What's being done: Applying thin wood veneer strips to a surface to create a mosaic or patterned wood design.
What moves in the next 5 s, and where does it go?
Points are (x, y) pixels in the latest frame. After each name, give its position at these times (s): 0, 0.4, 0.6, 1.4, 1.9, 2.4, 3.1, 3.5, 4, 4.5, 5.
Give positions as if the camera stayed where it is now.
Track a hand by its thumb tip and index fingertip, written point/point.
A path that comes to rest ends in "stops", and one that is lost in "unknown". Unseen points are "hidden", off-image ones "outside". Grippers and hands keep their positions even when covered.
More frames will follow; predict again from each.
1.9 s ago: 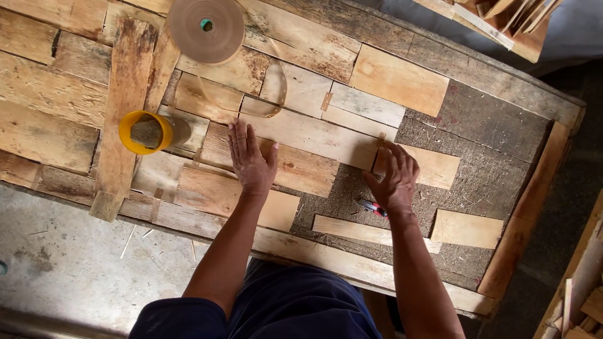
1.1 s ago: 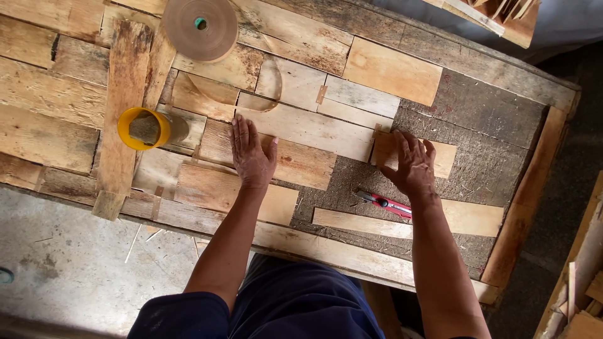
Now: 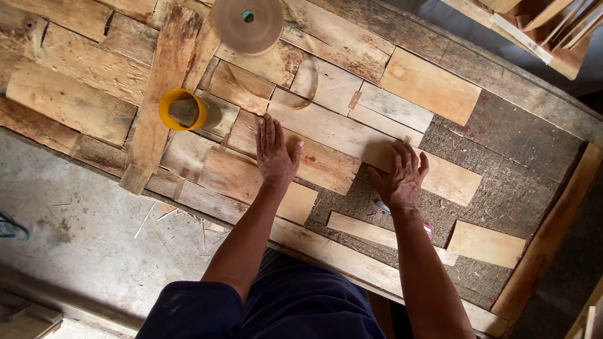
long pale veneer piece with a reddish knot: (256, 186) (256, 186) (256, 186) (256, 186) (256, 186) (256, 186) (256, 186) (256, 186) (245, 182) (294, 220) (351, 221)
left hand: (302, 139)/(273, 118) (300, 138)/(272, 117) (300, 138)/(271, 117) (286, 134)/(258, 117) (264, 152)/(230, 136) (261, 151)/(227, 135) (260, 150)/(225, 134) (213, 156)/(198, 145) (186, 176)/(177, 161) (224, 216)/(226, 205) (294, 215)/(293, 204)
right hand: (368, 173)/(388, 144) (368, 171)/(388, 144) (367, 171)/(387, 144) (370, 171)/(386, 155) (347, 177)/(355, 172) (344, 175)/(352, 173) (342, 176)/(351, 174) (344, 193)/(344, 190) (300, 213)/(301, 205) (347, 245)/(347, 239) (420, 255)/(416, 255)

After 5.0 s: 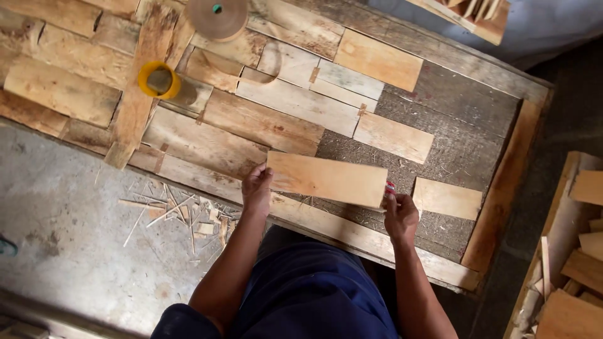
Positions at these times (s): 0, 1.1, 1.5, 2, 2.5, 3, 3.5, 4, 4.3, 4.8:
long pale veneer piece with a reddish knot: (327, 179) (425, 148) (407, 153) (436, 124) (431, 110) stops
left hand: (271, 170)/(270, 161) (370, 167)/(375, 164) (374, 142)/(374, 141) (382, 128)/(380, 127) (386, 134)/(382, 117) (385, 135)/(382, 116) (385, 136)/(382, 116) (385, 137)/(383, 115) (379, 123)/(375, 107) (379, 120)/(380, 100)
right hand: (390, 196)/(388, 198) (443, 160)/(440, 146) (403, 179)/(427, 141) (432, 143)/(447, 108) (428, 127)/(439, 91) (428, 129)/(435, 92) (427, 129)/(434, 93) (436, 118)/(446, 91) (453, 132)/(450, 134) (432, 144)/(432, 146)

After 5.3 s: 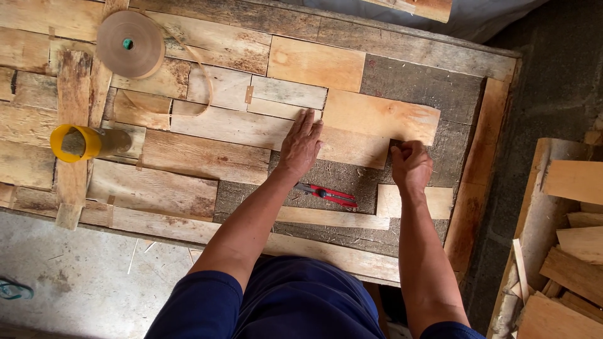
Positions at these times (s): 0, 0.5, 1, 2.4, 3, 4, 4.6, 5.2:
long pale veneer piece with a reddish knot: (381, 118) (381, 115) (381, 115) (381, 114) (381, 113) (381, 115) (383, 114) (414, 111)
left hand: (323, 143)/(321, 120) (324, 143)/(321, 120) (323, 142)/(323, 119) (322, 143)/(322, 119) (322, 142)/(314, 117) (319, 189)/(313, 165) (341, 185)/(328, 155) (340, 186)/(328, 154)
right hand: (395, 151)/(403, 147) (395, 141)/(401, 99) (393, 141)/(399, 98) (394, 138)/(393, 100) (382, 117)/(386, 90) (411, 142)/(405, 101) (416, 143)/(409, 99) (444, 143)/(448, 96)

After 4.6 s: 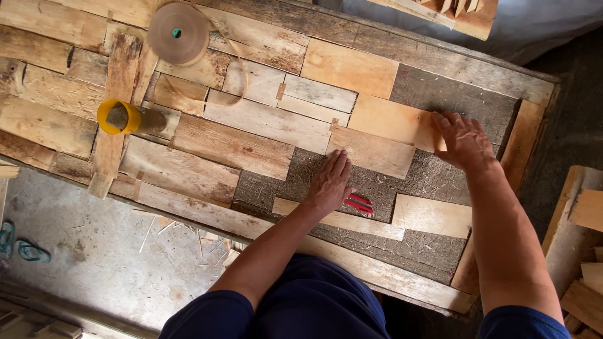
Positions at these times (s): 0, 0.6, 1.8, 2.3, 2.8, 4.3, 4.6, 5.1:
long pale veneer piece with a reddish knot: (405, 124) (437, 124) (339, 149) (341, 139) (397, 180) (313, 209) stops
red utility knife: (354, 202) (354, 202) hidden (388, 227) (445, 253) (384, 251) stops
left hand: (355, 189)/(347, 157) (355, 189)/(346, 157) (322, 167)/(323, 162) (329, 160)/(331, 155) (384, 197)/(384, 191) (298, 94)/(294, 70) (299, 88)/(297, 67) (301, 89)/(297, 67)
right hand: (436, 156)/(434, 112) (465, 159)/(473, 113) (351, 212)/(351, 195) (397, 242)/(396, 241) (437, 273)/(439, 264) (393, 98)/(395, 99) (393, 93)/(394, 95) (391, 98)/(392, 99)

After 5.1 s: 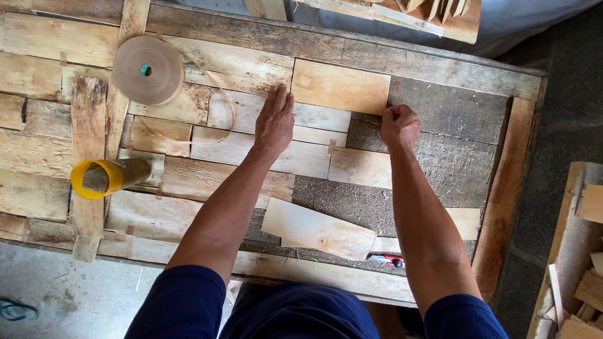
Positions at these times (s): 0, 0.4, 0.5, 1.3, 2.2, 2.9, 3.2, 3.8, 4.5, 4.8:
short pale rectangular veneer piece: (463, 223) (463, 223) (463, 223) (442, 228) (392, 142) (390, 140) stops
left hand: (295, 115)/(289, 93) (296, 116)/(289, 93) (302, 123)/(296, 99) (343, 169)/(341, 146) (330, 163)/(344, 145) (331, 164)/(346, 145) (329, 160)/(346, 143) stops
right hand: (388, 113)/(389, 113) (402, 124)/(401, 121) (426, 146)/(424, 143) (452, 246)/(455, 209) (401, 165)/(407, 124) (406, 151)/(418, 119) (438, 149)/(437, 148) (428, 144)/(429, 143) stops

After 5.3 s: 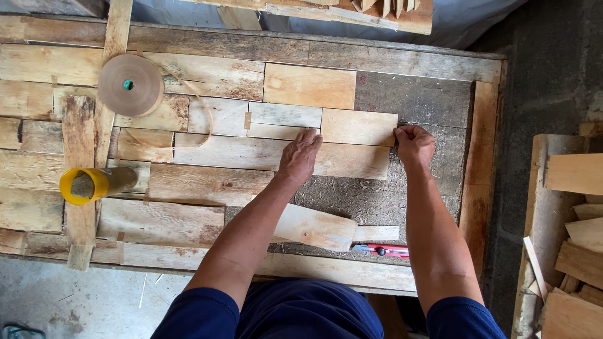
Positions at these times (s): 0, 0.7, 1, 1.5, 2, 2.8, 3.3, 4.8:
short pale rectangular veneer piece: (359, 127) (360, 131) (360, 131) (360, 131) (360, 131) (360, 131) (362, 129) (395, 218)
left hand: (306, 151)/(319, 136) (318, 156)/(319, 133) (326, 194)/(325, 171) (293, 202)/(276, 180) (291, 201)/(278, 178) (291, 200)/(279, 177) (277, 216)/(263, 198) (253, 232)/(249, 221)
right hand: (397, 131)/(399, 130) (396, 231)/(400, 223) (377, 257)/(387, 241) (394, 188)/(394, 189) (388, 184)/(391, 185) (392, 181)/(395, 183) (389, 145)/(395, 116) (422, 204)/(412, 200)

